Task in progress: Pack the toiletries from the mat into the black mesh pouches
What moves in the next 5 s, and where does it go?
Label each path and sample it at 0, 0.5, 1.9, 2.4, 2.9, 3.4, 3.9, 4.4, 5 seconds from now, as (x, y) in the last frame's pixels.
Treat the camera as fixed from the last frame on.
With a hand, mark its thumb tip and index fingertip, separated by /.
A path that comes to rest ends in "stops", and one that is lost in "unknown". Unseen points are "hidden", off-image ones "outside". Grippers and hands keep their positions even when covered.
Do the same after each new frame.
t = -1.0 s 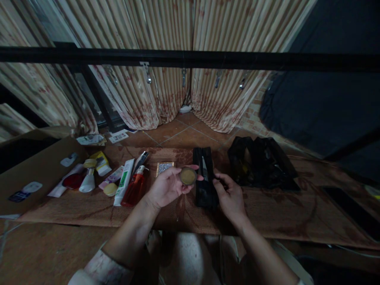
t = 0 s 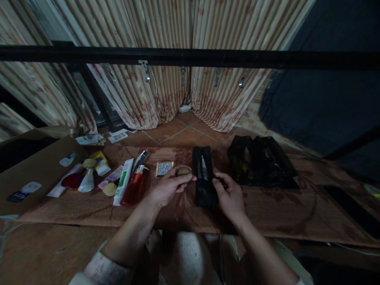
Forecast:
left hand: (193, 176)/(192, 172) (192, 183)/(192, 171) (185, 166)/(191, 165) (187, 168)/(189, 168) (191, 173)/(190, 169) (194, 177)/(190, 170) (193, 178)/(191, 169) (191, 180)/(191, 168) (186, 184)/(192, 166)

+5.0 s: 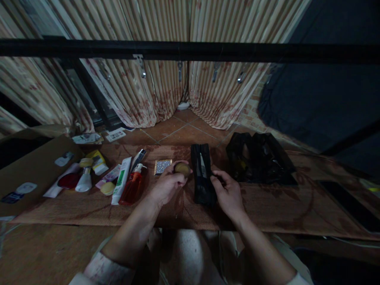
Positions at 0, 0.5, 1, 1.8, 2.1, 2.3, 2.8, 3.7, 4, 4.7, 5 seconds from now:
left hand: (185, 182)/(190, 164) (184, 175)/(190, 165) (182, 168)/(188, 168) (181, 165)/(187, 167) (182, 166)/(187, 167) (183, 167)/(186, 167) (185, 170)/(185, 167) (183, 182)/(187, 168) (184, 181)/(188, 166) (181, 171)/(184, 167) (181, 169)/(186, 167)

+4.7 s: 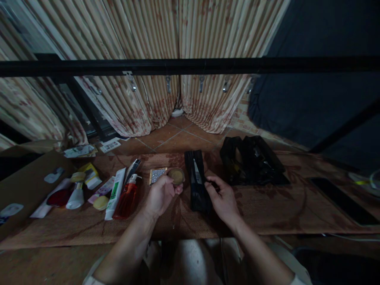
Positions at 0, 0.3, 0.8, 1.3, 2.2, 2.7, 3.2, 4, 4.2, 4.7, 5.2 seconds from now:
small round jar with gold lid: (175, 177) (176, 177) (174, 180) (197, 170) hidden hidden hidden hidden hidden hidden hidden
square gold glitter compact: (158, 175) (158, 175) (158, 175) (158, 175) (158, 175) (158, 175) (161, 175) (163, 171) (163, 170) (165, 171) (167, 172)
left hand: (174, 180)/(177, 175) (174, 178)/(179, 175) (172, 169)/(180, 173) (198, 175)/(197, 162) (212, 198)/(215, 184) (196, 177)/(198, 167) (162, 182)/(158, 165) (162, 164)/(167, 167) (155, 160)/(171, 164) (153, 162)/(178, 158) (154, 163)/(180, 159)
right hand: (208, 184)/(205, 180) (208, 184)/(205, 179) (208, 184)/(205, 179) (209, 183)/(206, 179) (224, 187)/(219, 175) (221, 183)/(219, 175) (212, 183)/(211, 179) (213, 180)/(213, 177) stops

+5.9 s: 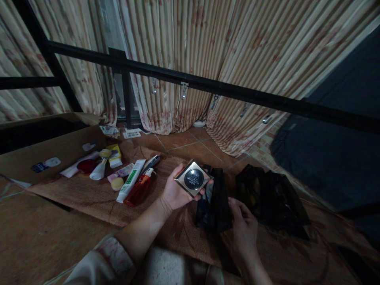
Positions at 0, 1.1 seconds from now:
left hand: (184, 165)/(208, 172) (197, 175)/(196, 165)

